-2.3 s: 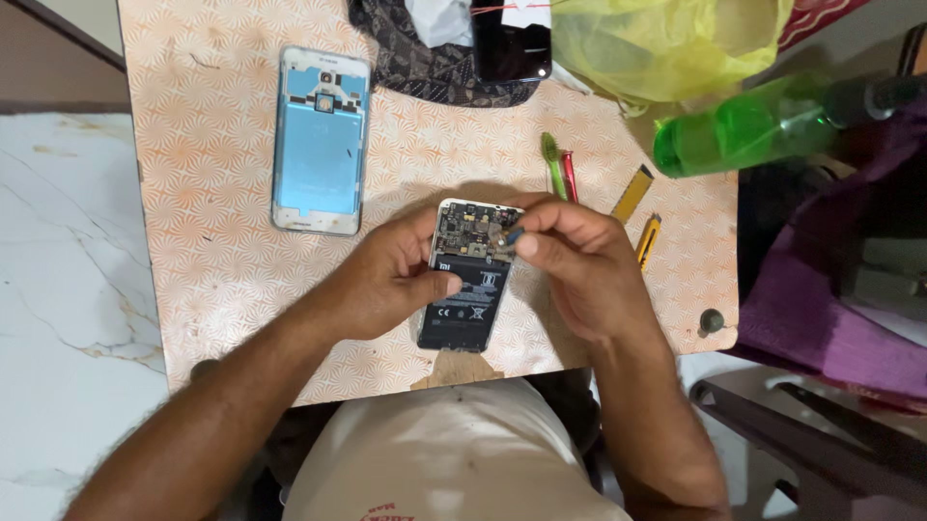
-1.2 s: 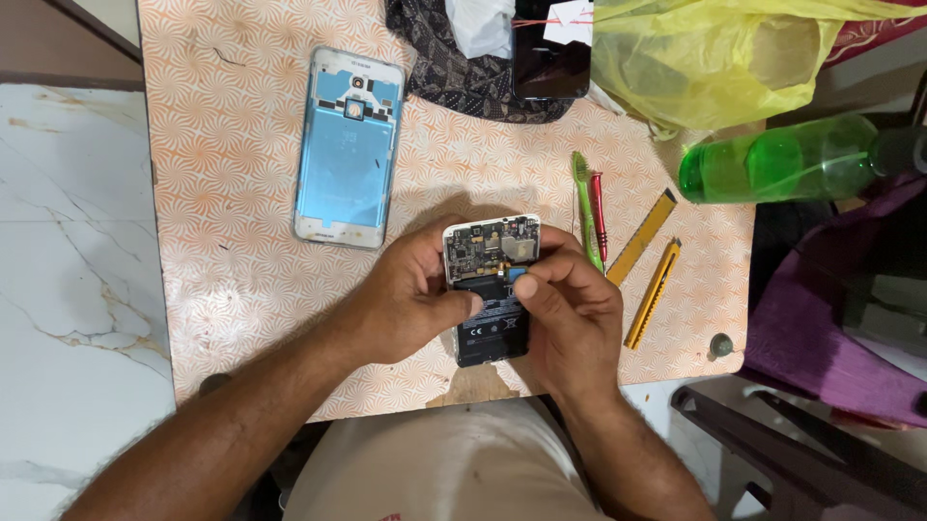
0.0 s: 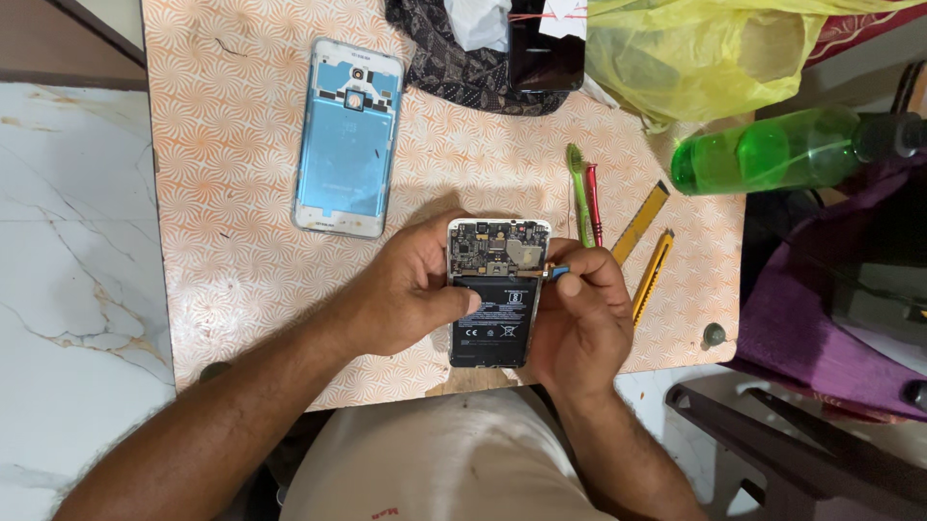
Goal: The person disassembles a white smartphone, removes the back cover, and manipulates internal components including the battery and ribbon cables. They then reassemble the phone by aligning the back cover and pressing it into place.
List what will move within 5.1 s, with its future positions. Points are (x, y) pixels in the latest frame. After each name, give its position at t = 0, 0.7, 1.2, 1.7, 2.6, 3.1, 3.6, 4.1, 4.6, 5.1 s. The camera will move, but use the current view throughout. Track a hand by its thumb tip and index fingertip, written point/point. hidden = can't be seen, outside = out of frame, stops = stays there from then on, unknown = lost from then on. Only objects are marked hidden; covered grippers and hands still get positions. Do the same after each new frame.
small blue sensor with ribbon cable: (559, 271) (560, 273) (543, 270) (526, 268) (519, 274) (524, 272) (543, 282) (541, 286) (513, 269) (507, 269)
left hand: (474, 301)/(509, 239) (473, 299)/(499, 246) (468, 291)/(494, 247) (479, 279)/(492, 255) (482, 282)/(492, 251) (463, 278)/(493, 224) (474, 282)/(510, 235) (471, 283)/(512, 232) (471, 276)/(498, 232) (469, 279)/(497, 231)
right hand: (571, 280)/(565, 276) (575, 280)/(569, 273) (553, 281)/(557, 271) (535, 278)/(532, 270) (527, 286)/(530, 282) (532, 282)/(536, 281) (553, 290)/(554, 284) (554, 294)/(553, 285) (519, 280)/(524, 277) (515, 280)/(518, 279)

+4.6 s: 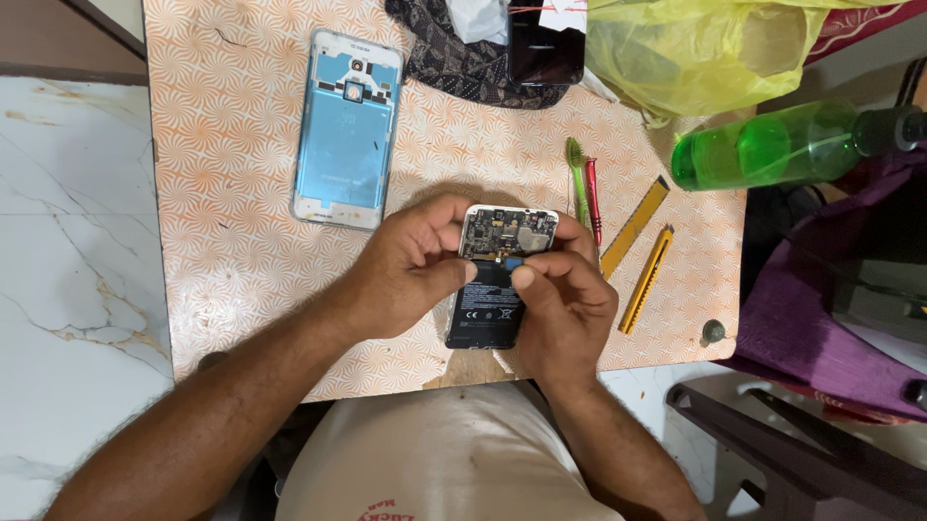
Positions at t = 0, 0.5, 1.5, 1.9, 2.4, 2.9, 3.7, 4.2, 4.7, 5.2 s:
small blue sensor with ribbon cable: (513, 263) (507, 263) (503, 262) (501, 262) (499, 263) (497, 259) (497, 259) (492, 257) stops
left hand: (470, 270)/(498, 226) (468, 273)/(497, 224) (467, 269)/(490, 229) (453, 265)/(489, 232) (464, 263)/(492, 231) (466, 257)/(483, 227) (465, 260)/(482, 228) (464, 255)/(478, 227) (461, 255)/(487, 224) (458, 255)/(491, 225)
right hand: (519, 275)/(523, 271) (515, 275)/(517, 273) (508, 273)/(513, 272) (507, 274)/(512, 273) (504, 273)/(510, 272) (500, 271)/(511, 270) (502, 260)/(547, 215) (489, 272)/(534, 211) (480, 269)/(483, 251) (480, 271)/(485, 251)

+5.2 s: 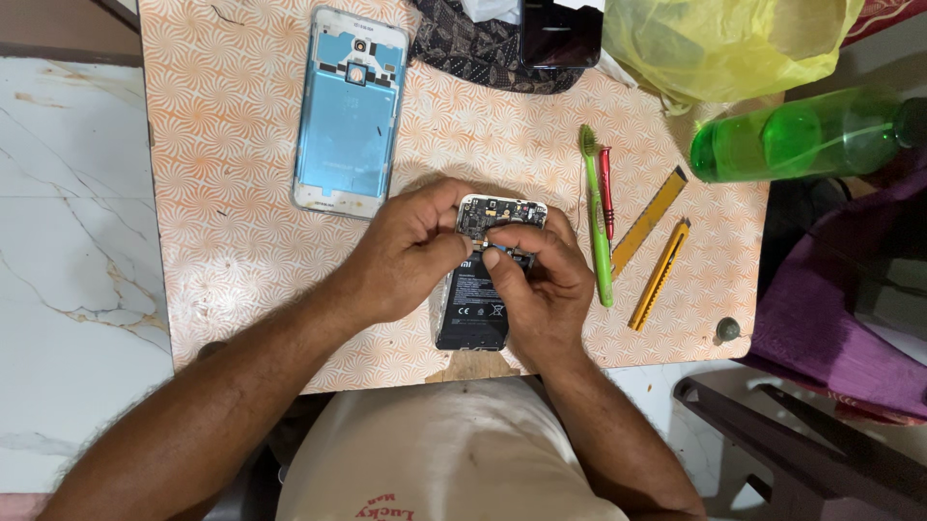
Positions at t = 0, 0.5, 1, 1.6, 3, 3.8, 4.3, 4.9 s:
left hand: (466, 240)/(500, 209) (466, 242)/(490, 217) (462, 240)/(478, 222) stops
right hand: (487, 258)/(493, 237) (491, 261)/(504, 230) (491, 258)/(504, 230) (492, 259)/(505, 223) (510, 266)/(511, 232) (511, 264)/(537, 215) (498, 261)/(540, 209) (502, 262)/(536, 208)

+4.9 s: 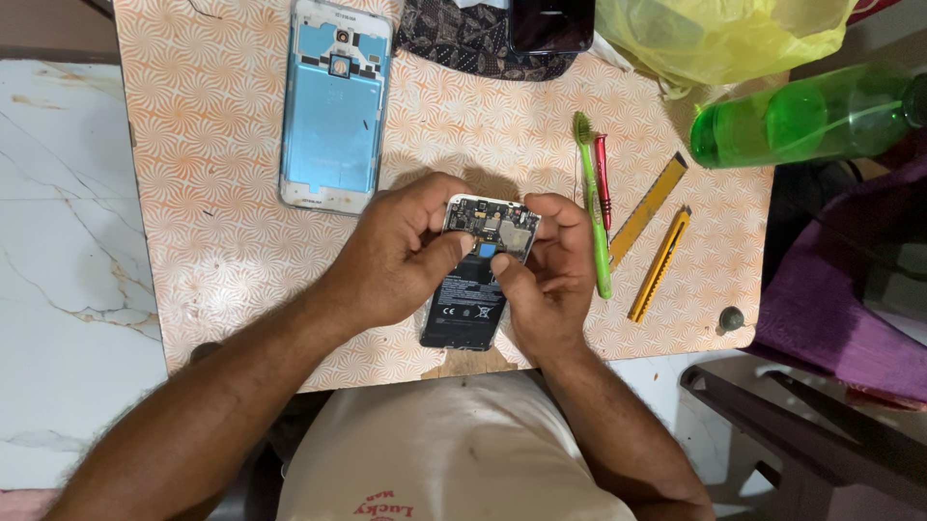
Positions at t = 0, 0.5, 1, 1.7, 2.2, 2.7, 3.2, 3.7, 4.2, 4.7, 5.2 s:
white smartphone with exposed battery and circuit board: (475, 274) (473, 275) (474, 282) (479, 282) (477, 284) (482, 277) (494, 256) (479, 256) (478, 259) (481, 258) (489, 264)
small blue sensor with ribbon cable: (487, 249) hidden hidden (488, 258) (486, 252) (487, 239) (508, 225) (489, 213) (486, 216) (488, 214) (498, 222)
left hand: (466, 239)/(477, 213) (475, 248)/(476, 226) (474, 256)/(478, 235) (463, 246)/(485, 216) (464, 227)/(461, 166) (389, 428)/(380, 389) (463, 273)/(449, 206) (439, 436)/(436, 433) unknown
right hand: (499, 257)/(532, 201) (490, 251)/(520, 210) (492, 247)/(517, 211) (500, 257)/(520, 204) (496, 250)/(507, 194) (501, 236)/(506, 184) (534, 211)/(544, 168) (512, 206)/(523, 165) (509, 205)/(525, 172) (510, 207)/(525, 172) (532, 206)/(538, 176)

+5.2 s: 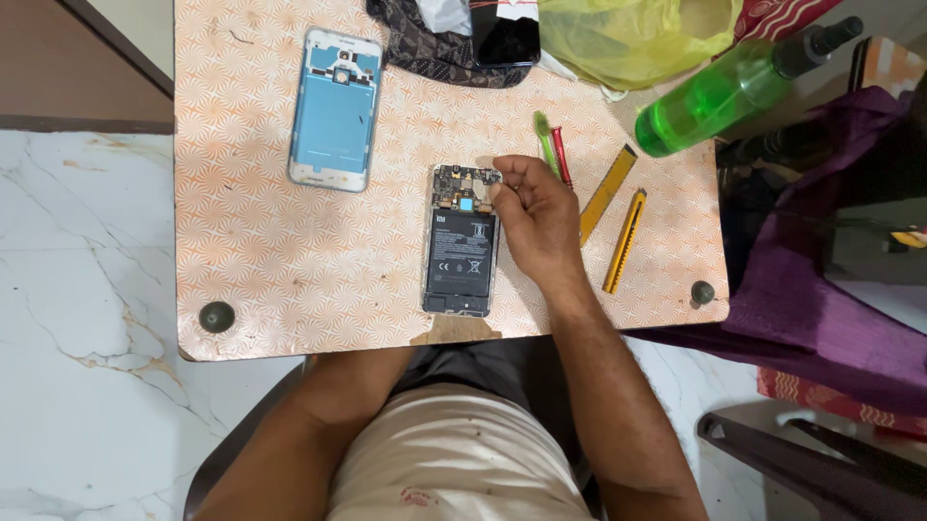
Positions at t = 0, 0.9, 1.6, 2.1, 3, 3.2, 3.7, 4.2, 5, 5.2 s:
white smartphone with exposed battery and circuit board: (462, 240) (443, 241) (443, 241) (437, 242) (487, 201) (473, 211) (468, 203) (470, 209) (462, 225) (466, 221)
small blue sensor with ribbon cable: (466, 204) (446, 205) (446, 205) (440, 206) (511, 169) (497, 180) (489, 179) (494, 183) (478, 199) (481, 191)
right hand: (495, 189)/(497, 164) (486, 193)/(491, 178) (502, 183)/(508, 171) (453, 182)/(457, 157) (537, 136)/(537, 131) (523, 147)/(522, 139) (517, 144)/(519, 138) (522, 151)/(524, 144) (495, 167)/(500, 158) (496, 161)/(503, 151)

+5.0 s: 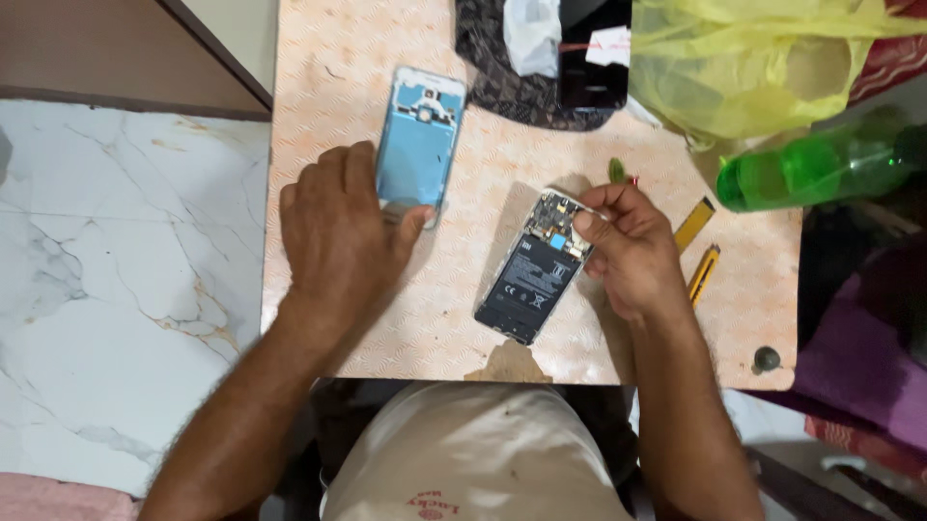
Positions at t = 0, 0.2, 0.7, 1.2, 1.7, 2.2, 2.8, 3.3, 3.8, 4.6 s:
white smartphone with exposed battery and circuit board: (537, 265) (541, 261) (536, 258) (537, 255) (536, 252) (534, 247) (528, 224) (512, 219) (508, 218) (523, 218)
phone back cover with light blue lining: (420, 148) (425, 147) (396, 149) (380, 158) (371, 173) stops
small blue sensor with ribbon cable: (558, 242) (561, 234) (558, 230) (557, 226) (547, 227) (548, 223) hidden hidden hidden (536, 190)
left hand: (430, 217)/(381, 152) (448, 204)/(368, 129) (362, 165)/(354, 161) (366, 180)/(346, 145) (568, 297)/(534, 192) (560, 272)/(535, 173) (536, 220)/(547, 181) (496, 159)/(547, 173) (540, 209)/(510, 157) (529, 209)/(515, 162)
right hand: (580, 213)/(585, 203) (580, 206)/(588, 196) (578, 207)/(582, 198) (576, 204)/(579, 196) (596, 196)/(573, 193) (572, 214)/(576, 192) (616, 201)/(593, 191) (587, 217)/(573, 205) (603, 218)/(613, 206) (629, 219)/(650, 206)

